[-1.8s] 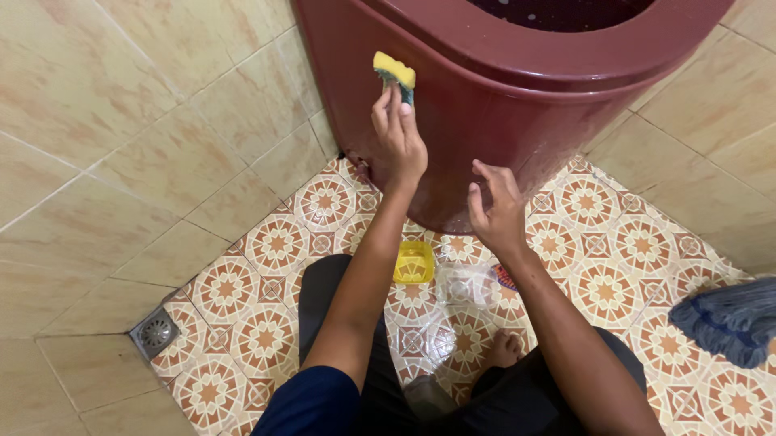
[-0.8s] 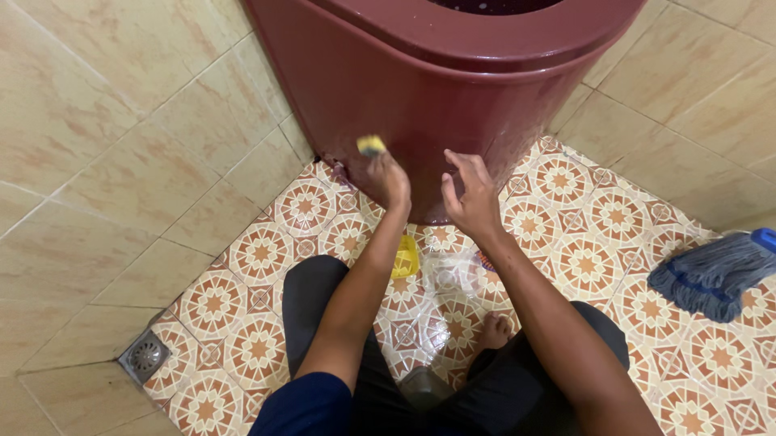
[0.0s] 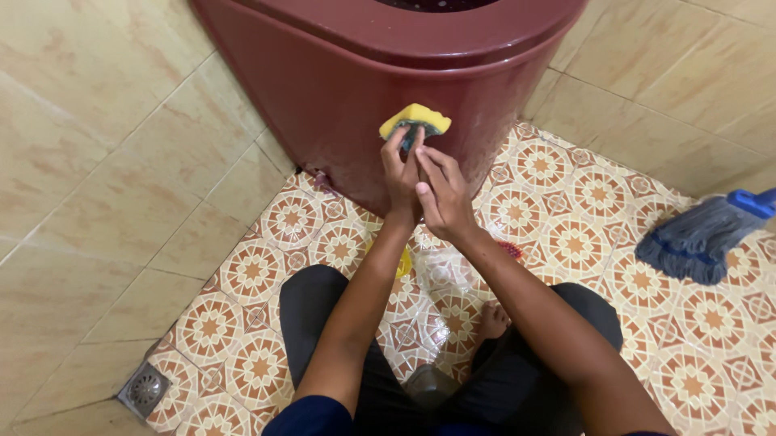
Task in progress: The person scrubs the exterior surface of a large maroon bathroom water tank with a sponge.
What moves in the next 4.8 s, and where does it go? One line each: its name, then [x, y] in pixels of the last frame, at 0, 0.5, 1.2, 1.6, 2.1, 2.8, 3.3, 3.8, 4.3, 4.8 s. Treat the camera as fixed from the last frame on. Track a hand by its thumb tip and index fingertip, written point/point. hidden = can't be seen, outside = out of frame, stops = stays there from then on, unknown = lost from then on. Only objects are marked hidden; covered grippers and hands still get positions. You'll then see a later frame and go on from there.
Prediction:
yellow and green sponge: [415, 122] [456, 120] [488, 13] [440, 15] outside [511, 25] [566, 0] [572, 27] [577, 51] [529, 118]
left hand: [418, 145]/[405, 129] [435, 164]/[420, 136] [438, 125]/[386, 98] [478, 45]/outside outside [531, 58]/[525, 6] [496, 90]/[436, 24] [500, 92]/[445, 29] [488, 80]/[446, 31] [486, 80]/[446, 31]
right hand: [422, 184]/[421, 153] [419, 179]/[442, 128] [438, 68]/[446, 15] [575, 63]/[548, 7] [543, 54]/[527, 31] [588, 50]/outside [549, 21]/outside outside [530, 72]/[581, 50] [552, 109]/[531, 102]

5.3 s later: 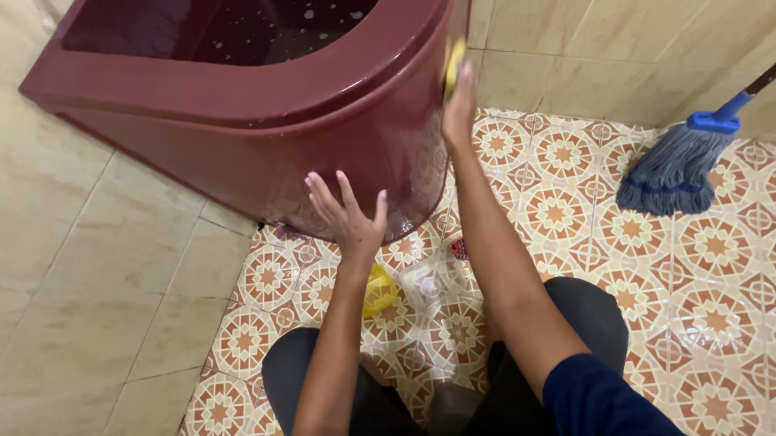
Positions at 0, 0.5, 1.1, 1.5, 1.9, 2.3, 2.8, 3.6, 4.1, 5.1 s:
yellow and green sponge: [453, 65] [450, 95] [436, 157] [434, 120] [393, 112] [416, 173] [399, 177] [295, 199] [183, 145] [239, 189]
left hand: [381, 191]/[329, 172] [374, 194]/[340, 177] [373, 192]/[339, 175] [371, 193]/[338, 175] [371, 191]/[337, 174] [370, 193]/[337, 174] [376, 195]/[326, 175] [322, 202]/[306, 203] [215, 174]/[195, 157] [233, 187]/[234, 187]
right hand: [470, 78]/[459, 69] [466, 99]/[453, 90] [450, 155]/[431, 147] [426, 142]/[433, 123] [420, 136]/[408, 110] [414, 169]/[421, 160] [389, 178]/[405, 169] [342, 182]/[341, 161] [344, 164]/[375, 125] [338, 163]/[376, 125]

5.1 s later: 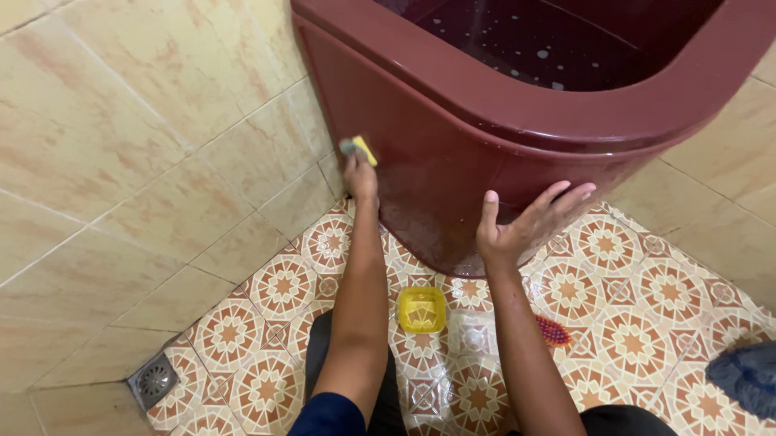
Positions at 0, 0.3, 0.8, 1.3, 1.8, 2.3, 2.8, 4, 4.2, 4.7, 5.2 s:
yellow and green sponge: [359, 150] [363, 106] [413, 134] [431, 179] [507, 189] [593, 189] [662, 138] [557, 226] [627, 162] [564, 215] [556, 222]
left hand: [358, 146]/[354, 145] [375, 132]/[353, 112] [418, 158]/[397, 136] [443, 197]/[425, 180] [484, 212]/[464, 182] [505, 238]/[455, 177] [506, 236]/[448, 181] stops
right hand: [493, 190]/[566, 183] [490, 189]/[565, 180] [501, 192]/[563, 175] [503, 220]/[523, 191] [467, 229]/[498, 182] [604, 201]/[609, 183] [688, 174]/[677, 135] [593, 218]/[554, 213] [649, 176]/[619, 168] [577, 212]/[570, 203] [561, 218]/[554, 218]

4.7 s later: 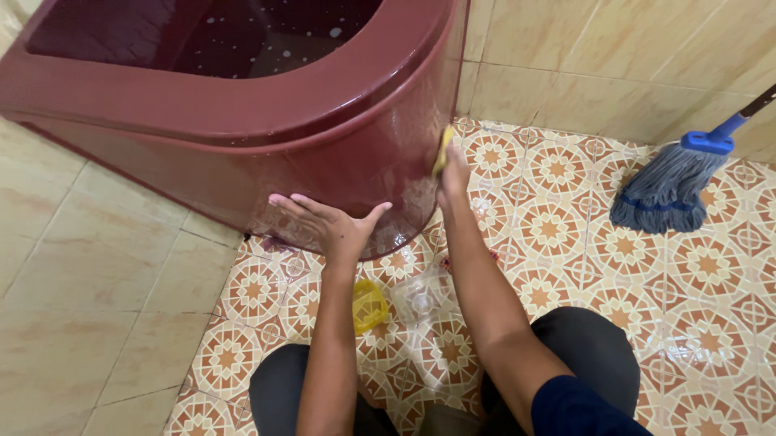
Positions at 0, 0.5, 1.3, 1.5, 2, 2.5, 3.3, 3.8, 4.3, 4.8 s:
yellow and green sponge: [443, 150] [440, 161] [427, 157] [405, 136] [401, 190] [323, 172] [222, 185] [183, 173] [259, 185] [285, 189]
left hand: [388, 206]/[291, 199] [388, 204]/[292, 198] [383, 204]/[292, 197] [384, 203]/[294, 195] [378, 207]/[302, 191] [352, 202]/[331, 181] [260, 191]/[241, 191] [222, 189]/[206, 176] [265, 200]/[282, 189] [296, 202]/[286, 193]
right hand: [450, 143]/[442, 138] [441, 155]/[437, 158] [430, 153]/[427, 155] [406, 144]/[408, 141] [399, 188]/[403, 188] [330, 189]/[326, 180] [362, 161]/[398, 121] stops

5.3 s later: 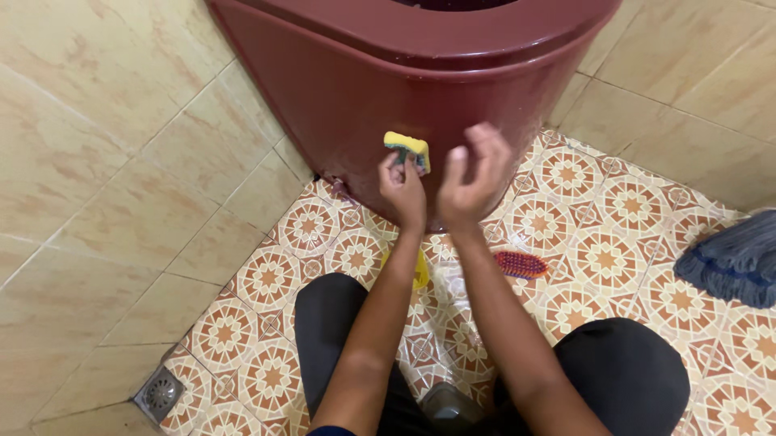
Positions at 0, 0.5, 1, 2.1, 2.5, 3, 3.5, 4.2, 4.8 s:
yellow and green sponge: [407, 150] [459, 122] [556, 80] [546, 111] [564, 70] [527, 138] [555, 84] [507, 118] [454, 125]
left hand: [410, 157]/[401, 148] [441, 153]/[432, 134] [436, 142]/[371, 120] [450, 168]/[361, 133] [452, 168]/[364, 133] [450, 167]/[362, 132] [455, 162]/[364, 131] [451, 160]/[374, 126] [456, 166]/[451, 137]
right hand: [458, 146]/[470, 128] [447, 163]/[469, 114] [560, 104]/[573, 69] [579, 111]/[554, 109] [602, 85]/[574, 69] [552, 127]/[529, 121] [547, 107]/[561, 84] [471, 145]/[510, 123] [465, 154]/[462, 124]

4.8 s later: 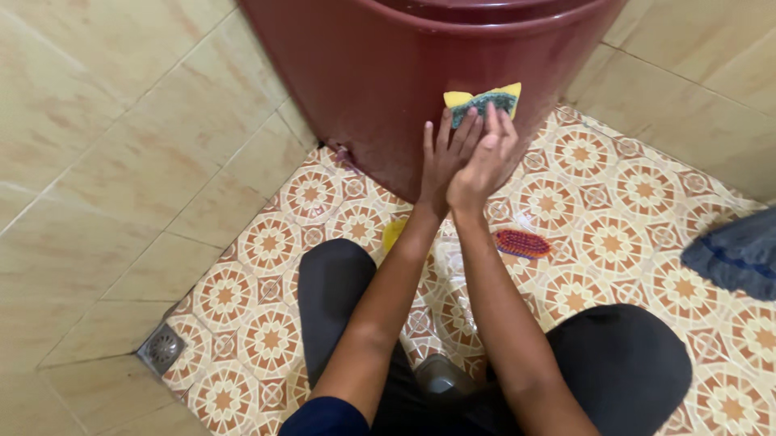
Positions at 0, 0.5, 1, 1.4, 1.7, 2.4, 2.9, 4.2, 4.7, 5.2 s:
yellow and green sponge: [483, 105] [376, 149] [364, 151] [457, 92] [335, 31] [291, 17] [300, 32] [386, 116] [448, 80] [458, 82]
left hand: [479, 150]/[478, 119] [372, 137]/[378, 141] [369, 134]/[373, 139] [473, 143]/[456, 108] [386, 86]/[353, 54] [303, 50]/[281, 22] [298, 56]/[291, 36] [388, 134]/[380, 117] [428, 122]/[428, 87] [426, 100]/[416, 66]
right hand: [495, 136]/[492, 105] [488, 128]/[499, 101] [494, 125]/[516, 94] [558, 125]/[567, 98] [522, 131]/[544, 105] [489, 128]/[518, 97] [486, 128]/[515, 97] [500, 145]/[507, 114] [478, 152]/[467, 100] [456, 146]/[482, 94]

